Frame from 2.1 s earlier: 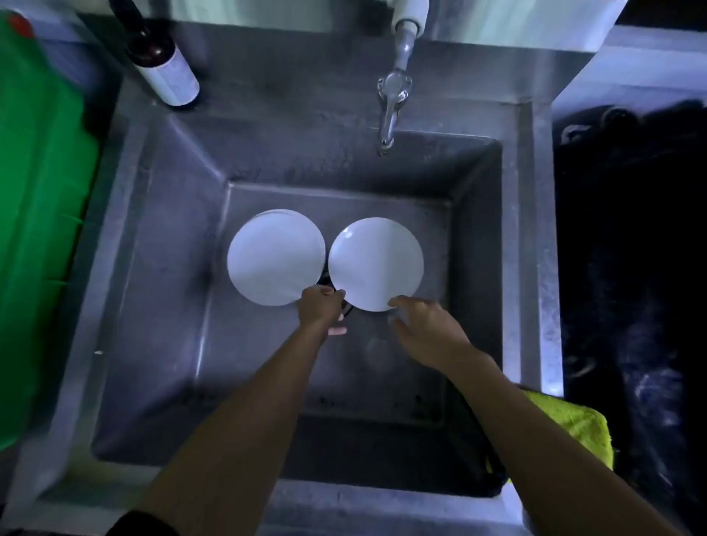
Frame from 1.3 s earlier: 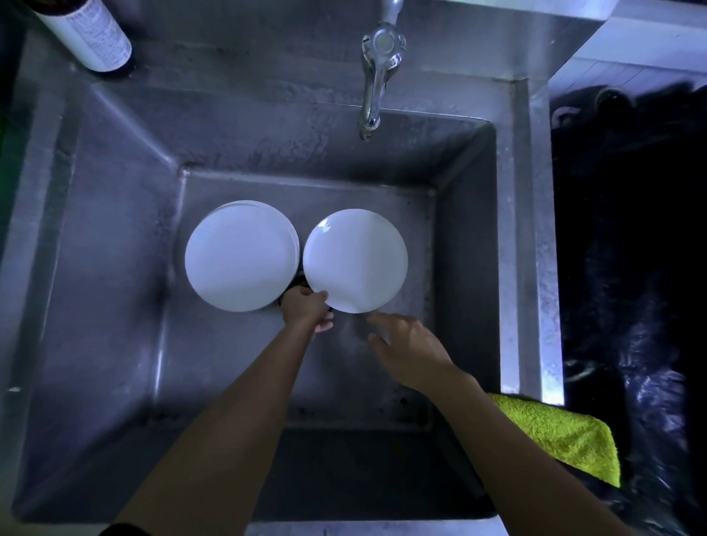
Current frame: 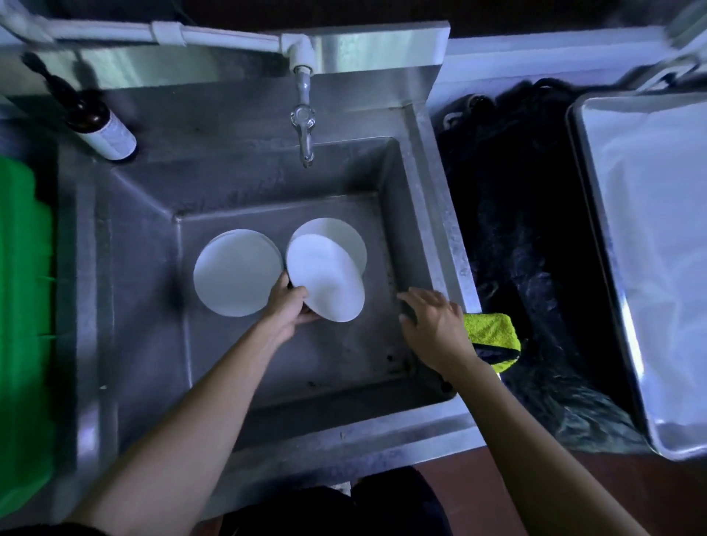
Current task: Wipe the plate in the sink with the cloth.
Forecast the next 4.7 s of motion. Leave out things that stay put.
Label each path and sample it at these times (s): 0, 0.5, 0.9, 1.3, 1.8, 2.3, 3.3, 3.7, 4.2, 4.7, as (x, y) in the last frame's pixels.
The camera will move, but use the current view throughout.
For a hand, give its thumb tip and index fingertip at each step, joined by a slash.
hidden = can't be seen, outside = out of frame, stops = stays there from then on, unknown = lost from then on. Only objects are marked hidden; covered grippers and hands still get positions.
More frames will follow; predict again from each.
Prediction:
white round plate: (326, 277) (367, 295) (380, 316) (385, 325) (383, 323) (347, 312) (251, 285) (276, 295) (280, 296) (268, 276)
yellow and black cloth: (488, 339) (455, 335) (449, 336) (443, 337) (384, 310) (317, 313) (314, 241) (255, 278) (286, 212) (285, 250)
left hand: (306, 297)/(307, 269) (338, 316)/(337, 283) (351, 337)/(351, 301) (360, 351)/(351, 310) (355, 361)/(347, 316) (307, 360)/(306, 310) (215, 334)/(223, 288) (221, 339)/(242, 297) (241, 343)/(250, 295) (246, 334)/(241, 281)
right hand: (405, 314)/(401, 291) (455, 375)/(454, 331) (466, 370)/(458, 324) (487, 362)/(461, 332) (413, 333)/(409, 298) (342, 349)/(322, 307) (315, 286)/(297, 236) (268, 327)/(236, 274) (311, 260)/(273, 198) (291, 301)/(280, 237)

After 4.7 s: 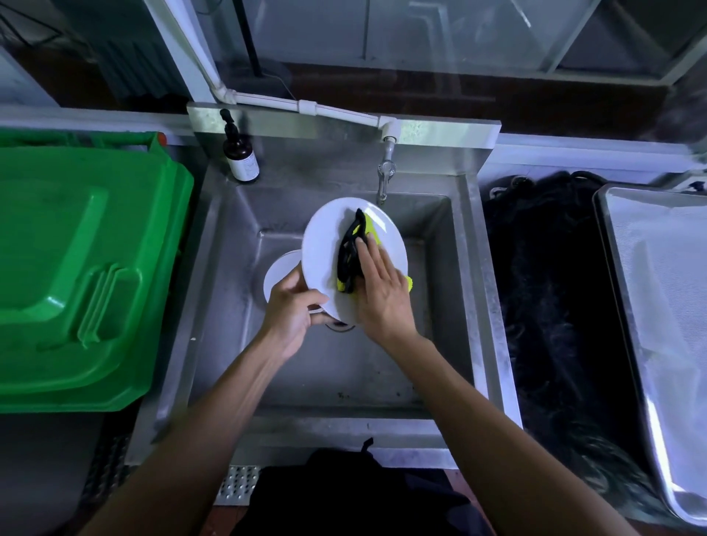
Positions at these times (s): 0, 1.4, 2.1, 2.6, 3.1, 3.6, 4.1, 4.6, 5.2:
white round plate: (353, 262) (341, 254) (345, 268) (368, 249) (368, 261) (361, 253) (379, 253) (381, 255) (398, 267)
yellow and black cloth: (360, 254) (387, 254) (387, 241) (405, 226) (398, 256) (414, 270) (393, 264) (413, 263) (425, 240)
left hand: (327, 302)/(332, 263) (301, 293)/(308, 271) (295, 275)/(326, 251) (320, 261)/(320, 240) (342, 258)/(349, 262) (354, 266)/(349, 251) (368, 270)/(366, 253) (368, 281)/(363, 261) (374, 296)/(373, 268)
right hand: (360, 289)/(363, 240) (386, 253)/(393, 229) (394, 248)/(387, 222) (427, 246)/(419, 220) (424, 273)/(413, 245) (422, 283)/(421, 236) (397, 276)/(398, 246) (417, 272)/(423, 243) (433, 242)/(437, 213)

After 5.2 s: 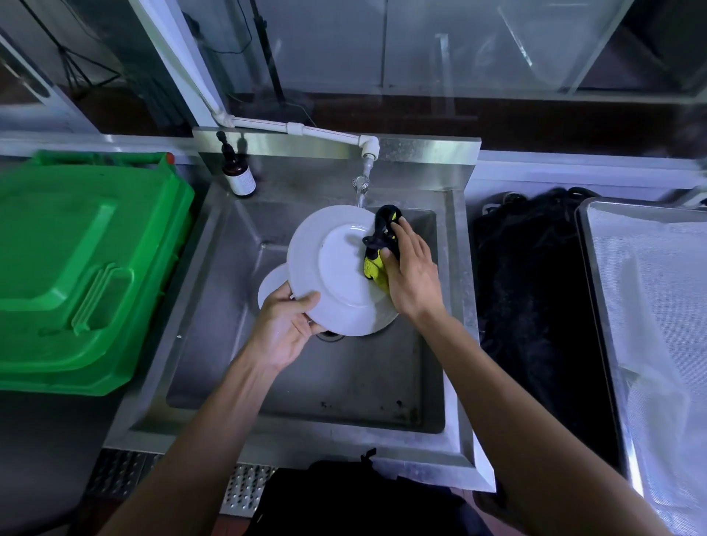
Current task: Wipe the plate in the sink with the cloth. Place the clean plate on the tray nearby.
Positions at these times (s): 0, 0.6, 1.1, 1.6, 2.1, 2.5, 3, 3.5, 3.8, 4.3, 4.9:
white round plate: (348, 270) (357, 285) (362, 299) (354, 290) (333, 255) (312, 234) (296, 232) (294, 254) (286, 258) (282, 272) (385, 279)
yellow and black cloth: (381, 246) (343, 241) (346, 246) (372, 247) (351, 247) (320, 244) (338, 250) (339, 239) (330, 231) (291, 227) (434, 276)
left hand: (322, 296)/(326, 271) (331, 304)/(340, 288) (339, 308)/(345, 292) (329, 309)/(334, 286) (314, 282)/(320, 264) (287, 258)/(295, 236) (265, 256)/(275, 239) (251, 265)/(266, 252) (246, 267)/(261, 257) (263, 268)/(279, 255) (341, 278)/(359, 283)
right hand: (386, 248)/(394, 221) (329, 264)/(332, 229) (344, 249)/(346, 225) (375, 240)/(379, 225) (342, 255)/(358, 230) (304, 258)/(323, 232) (333, 244)/(364, 231) (334, 232)/(356, 212) (323, 231)/(341, 204) (287, 249)/(299, 214) (427, 299)/(445, 266)

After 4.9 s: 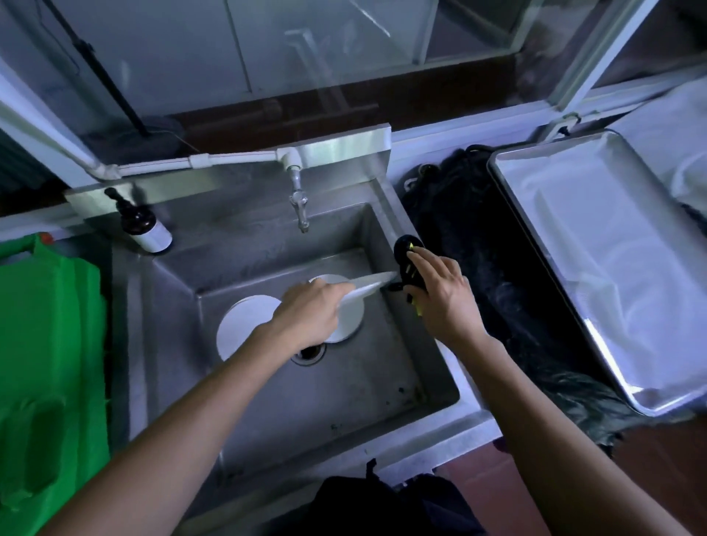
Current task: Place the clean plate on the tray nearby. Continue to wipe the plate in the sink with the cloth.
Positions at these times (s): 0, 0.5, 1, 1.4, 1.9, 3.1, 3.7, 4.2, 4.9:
white round plate: (362, 286) (497, 211) (573, 206) (576, 195) stops
white round plate: (344, 313) (344, 313) (344, 313) (344, 313) (344, 313) (344, 313) (344, 313) (344, 313) (328, 308)
yellow and black cloth: (409, 266) (585, 240) (644, 249) (639, 246) (642, 243) (409, 249) (337, 295) (338, 302) (344, 307)
left hand: (322, 302)/(341, 300) (478, 238)/(515, 222) (567, 221)/(589, 217) (556, 234)/(591, 217) (551, 229)/(585, 212) (358, 283)/(359, 275) (300, 326)/(302, 320) (313, 331)/(314, 332) (317, 334)/(312, 340)
right hand: (410, 290)/(414, 253) (577, 264)/(589, 233) (640, 268)/(650, 241) (634, 261)/(642, 238) (638, 258)/(645, 238) (416, 265)/(408, 238) (346, 308)/(336, 288) (348, 312)/(337, 295) (353, 317)/(343, 299)

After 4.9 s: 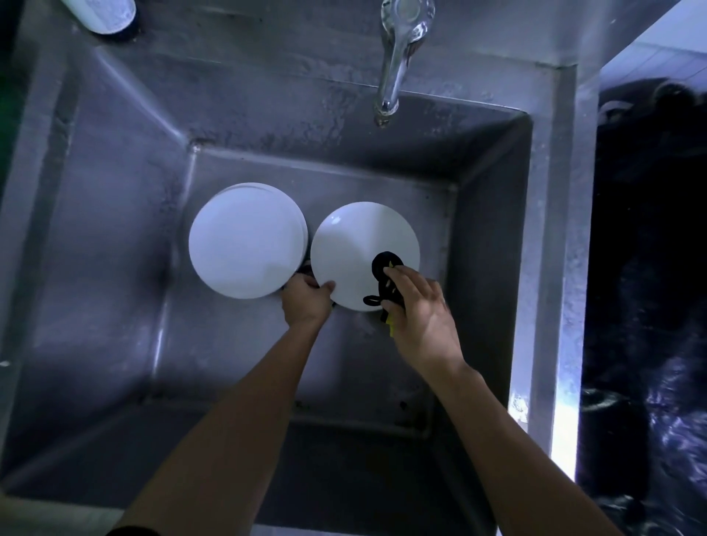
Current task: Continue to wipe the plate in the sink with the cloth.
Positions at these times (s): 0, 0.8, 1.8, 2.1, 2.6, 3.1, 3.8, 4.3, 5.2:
white round plate: (365, 255) (344, 275) (386, 315) (377, 316) (330, 356) (260, 302) (232, 242) (218, 278) (265, 379)
yellow and black cloth: (388, 281) (394, 296) (327, 296) (299, 324) (201, 226) (372, 217) (139, 348) (328, 278) (36, 166)
left hand: (332, 282)/(323, 288) (321, 300)/(320, 274) (299, 378)/(331, 317) (263, 398)/(306, 316) (157, 447)/(236, 339) (111, 442)/(146, 333) (90, 385)/(90, 294) (50, 427)/(102, 324) (51, 456)/(81, 406)
right hand: (392, 305)/(391, 268) (394, 319)/(400, 280) (325, 349)/(337, 261) (316, 391)/(310, 290) (227, 298)/(224, 160) (368, 279)/(405, 166) (138, 418)/(153, 293) (317, 332)/(349, 226) (118, 264)/(14, 59)

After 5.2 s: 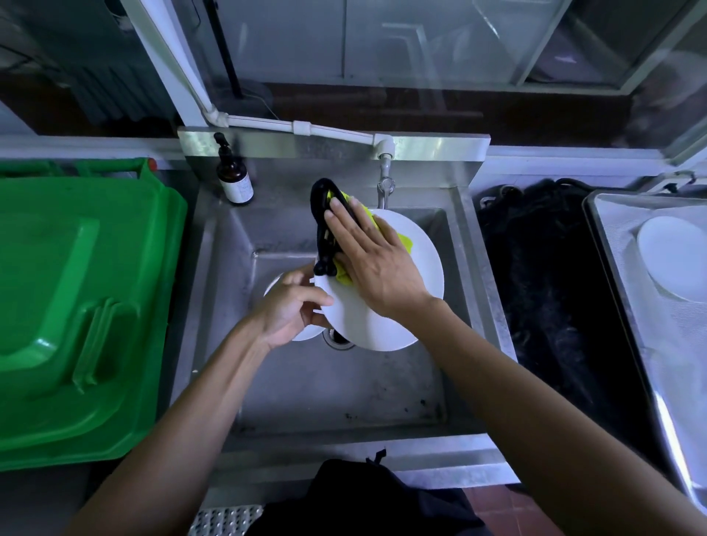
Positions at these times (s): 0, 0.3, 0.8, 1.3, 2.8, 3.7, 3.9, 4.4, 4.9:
white round plate: (379, 282) (369, 268) (366, 247) (356, 239) (358, 272) (373, 279) (359, 285) (345, 278) (334, 272)
yellow and black cloth: (335, 230) (380, 210) (380, 246) (377, 268) (413, 276) (413, 272) (396, 280) (379, 297) (360, 295)
left hand: (332, 302)/(347, 279) (335, 299)/(344, 275) (340, 290)/(344, 258) (326, 294)/(332, 257) (307, 278)/(334, 266) (294, 264)/(318, 298) (325, 258)/(345, 290) (317, 278)/(318, 272) (320, 285)/(323, 271)
right hand: (346, 250)/(338, 212) (382, 224)/(386, 190) (376, 259)/(388, 227) (369, 283)/(390, 253) (406, 266)/(414, 240) (432, 296)/(422, 260) (420, 301)/(405, 271) (400, 308)/(386, 282) (357, 293)/(365, 256)

